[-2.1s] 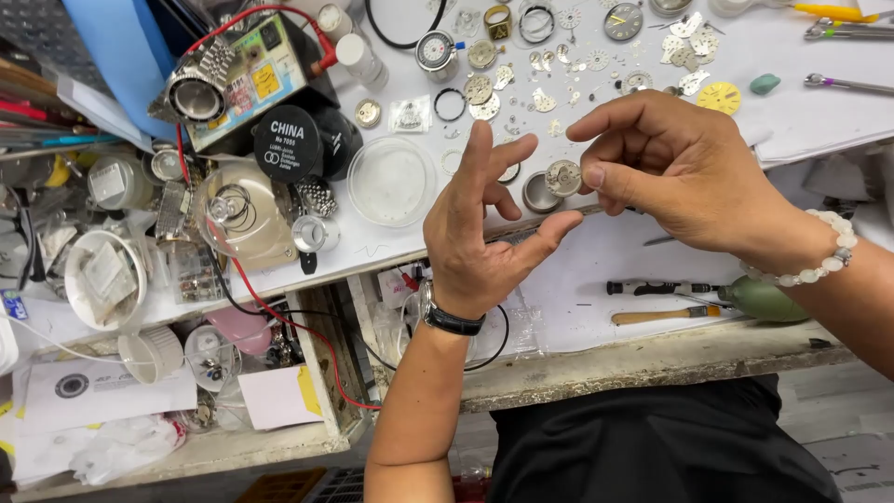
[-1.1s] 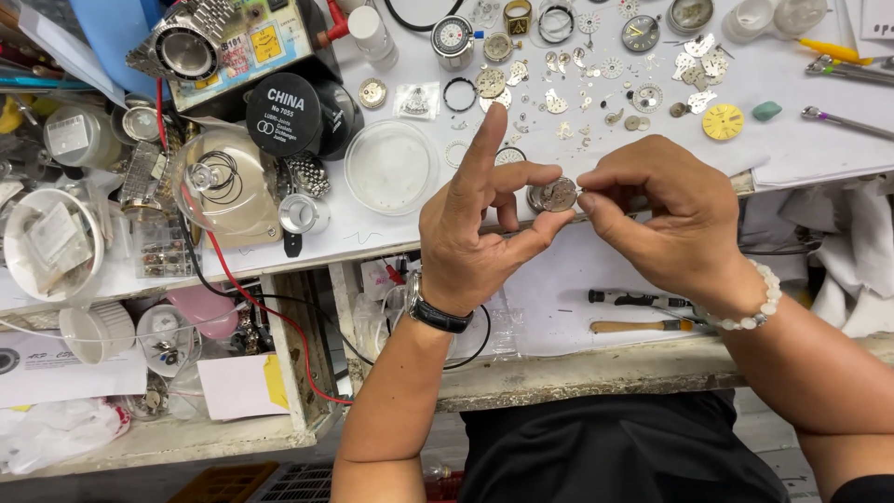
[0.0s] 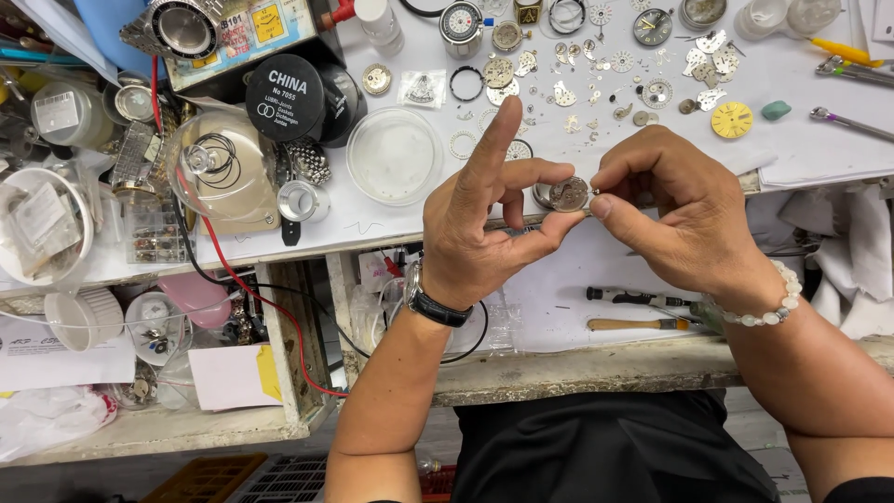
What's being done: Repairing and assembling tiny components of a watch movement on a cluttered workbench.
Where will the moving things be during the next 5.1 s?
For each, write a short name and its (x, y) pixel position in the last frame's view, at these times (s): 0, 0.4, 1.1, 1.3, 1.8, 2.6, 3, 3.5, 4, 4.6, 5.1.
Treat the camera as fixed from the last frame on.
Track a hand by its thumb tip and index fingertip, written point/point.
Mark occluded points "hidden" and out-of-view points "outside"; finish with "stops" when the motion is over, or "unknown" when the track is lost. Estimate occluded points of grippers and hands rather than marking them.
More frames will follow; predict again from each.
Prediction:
round silver watch movement: (568, 194) (569, 201) (565, 200) (566, 204) (567, 202) (566, 205) (564, 203) (563, 203) (564, 203) (579, 200) (615, 175)
left hand: (578, 208)/(508, 116) (577, 209)/(511, 124) (580, 214)/(493, 121) (578, 217)/(493, 120) (578, 216)/(497, 118) (577, 217)/(499, 118) (577, 217)/(499, 119) (578, 216)/(499, 117) (576, 217)/(506, 116) (568, 216)/(479, 128) (561, 204)/(469, 123)
right hand: (595, 195)/(601, 185) (595, 190)/(599, 194) (596, 193)/(597, 187) (594, 191)/(600, 203) (591, 199)/(600, 195) (610, 167)/(603, 144) (610, 177)/(603, 138) (600, 189)/(607, 133) (594, 174)/(595, 143) (628, 179)/(624, 125) (642, 153)/(651, 170)

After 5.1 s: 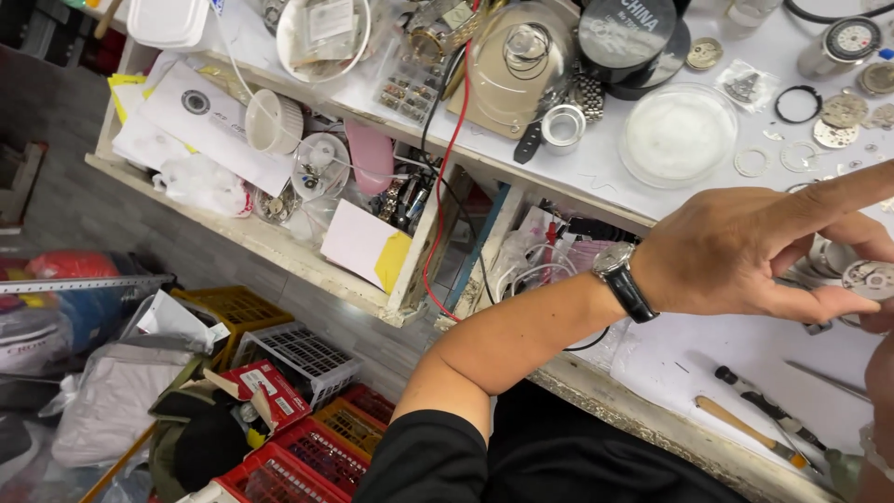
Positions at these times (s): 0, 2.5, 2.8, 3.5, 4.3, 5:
round silver watch movement: (869, 279) (882, 248) outside outside outside outside
left hand: (862, 274)/(892, 141) (864, 269)/outside (875, 270)/outside (890, 302)/outside outside outside

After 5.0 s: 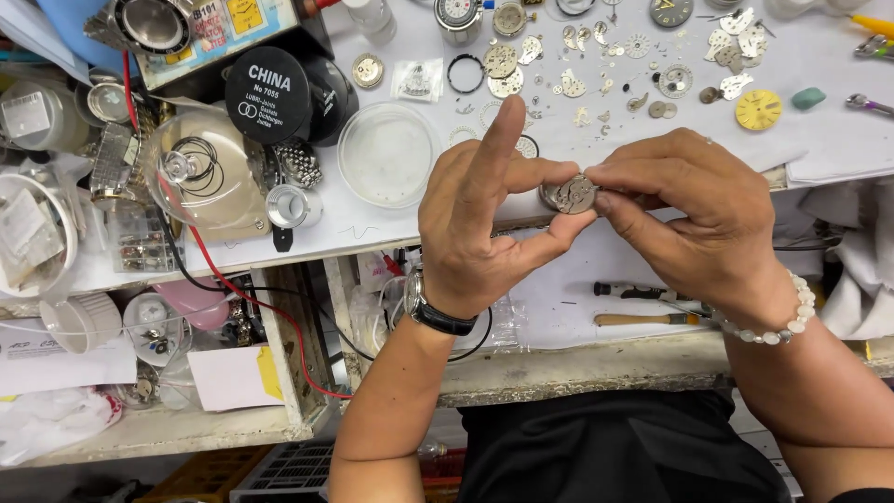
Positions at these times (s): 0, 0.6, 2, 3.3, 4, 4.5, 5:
round silver watch movement: (576, 194) (572, 192) (577, 195) (578, 210) stops
left hand: (597, 199)/(512, 114) (597, 200)/(498, 101) (610, 220)/(506, 99) (602, 238)/(505, 101) (603, 236)/(506, 101) (605, 236)/(514, 105) (604, 238)/(513, 106)
right hand: (593, 192)/(595, 172) (595, 187)/(595, 176) (604, 186)/(603, 183) (613, 203)/(630, 172) (609, 204)/(634, 149) (617, 200)/(626, 148) (617, 204)/(632, 130)

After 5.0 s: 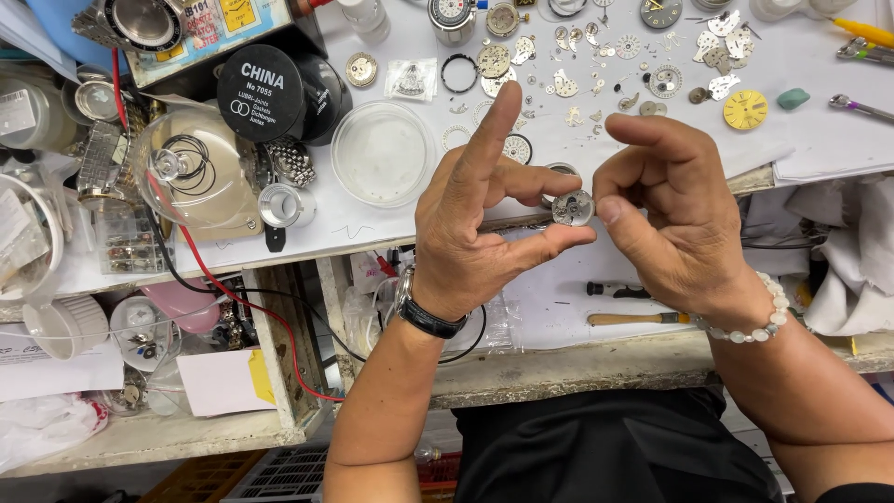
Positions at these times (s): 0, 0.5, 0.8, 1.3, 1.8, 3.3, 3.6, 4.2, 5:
round silver watch movement: (573, 208) (572, 208) (572, 207) (574, 207) (572, 206) (572, 206) (572, 206) (572, 208) (559, 179)
left hand: (595, 235)/(505, 103) (595, 232)/(505, 99) (596, 232)/(505, 102) (597, 231)/(509, 104) (595, 230)/(508, 103) (596, 228)/(507, 104) (598, 229)/(509, 106) (597, 240)/(505, 106) (583, 197)/(489, 84)
right hand: (608, 201)/(621, 128) (617, 196)/(625, 123) (616, 190)/(628, 121) (611, 196)/(632, 117) (615, 185)/(612, 132) (618, 178)/(612, 128) (610, 180)/(609, 134) (603, 186)/(603, 153) (605, 171)/(621, 118)

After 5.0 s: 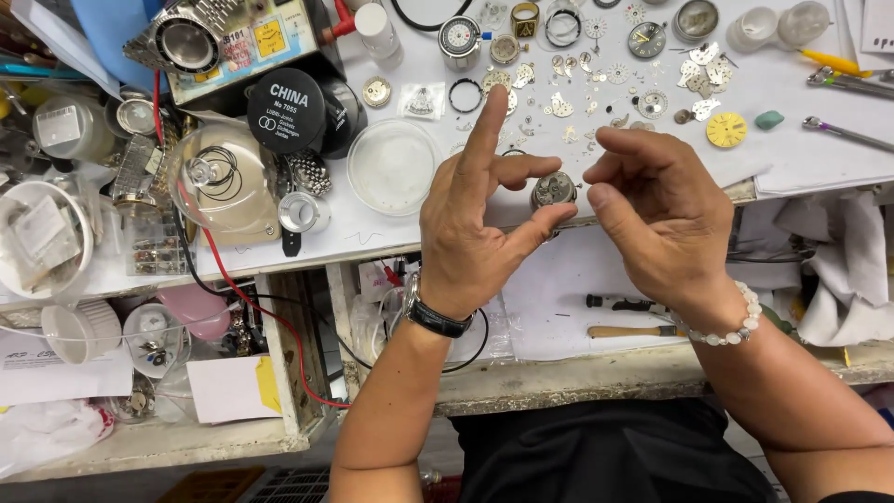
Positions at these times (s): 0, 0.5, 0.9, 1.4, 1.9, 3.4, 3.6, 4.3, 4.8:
right hand: (598, 185)/(611, 137) (586, 191)/(598, 144) (586, 187)/(594, 147) (586, 186)/(594, 147) (585, 185)/(591, 148) (586, 185)/(589, 148) (586, 185)/(589, 148) (586, 201)/(607, 180) (589, 204)/(606, 152)

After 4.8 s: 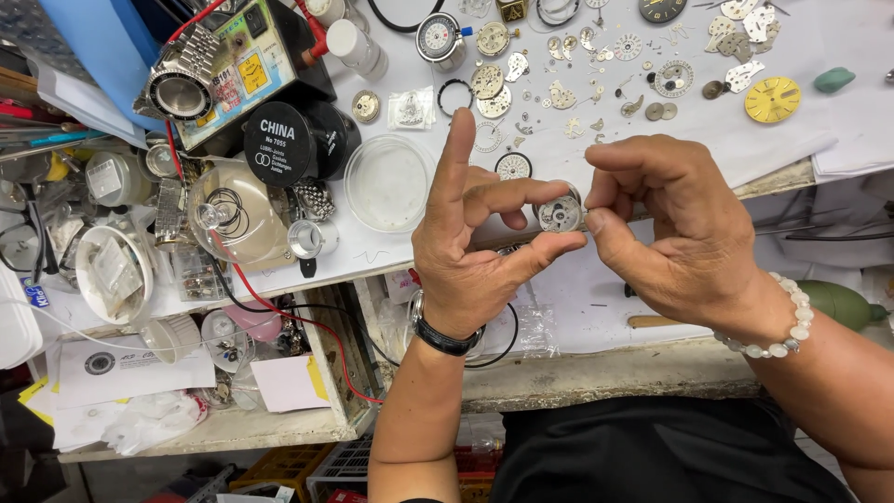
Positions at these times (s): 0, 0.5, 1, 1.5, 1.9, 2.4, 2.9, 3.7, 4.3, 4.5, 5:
right hand: (594, 210)/(603, 156) (598, 212)/(594, 156) (602, 203)/(595, 150) (600, 204)/(599, 148) (606, 188)/(609, 129) (601, 193)/(594, 146) (600, 193)/(596, 151) (600, 195)/(594, 145) (602, 196)/(593, 140) (593, 193)/(584, 153) (595, 189)/(583, 147)

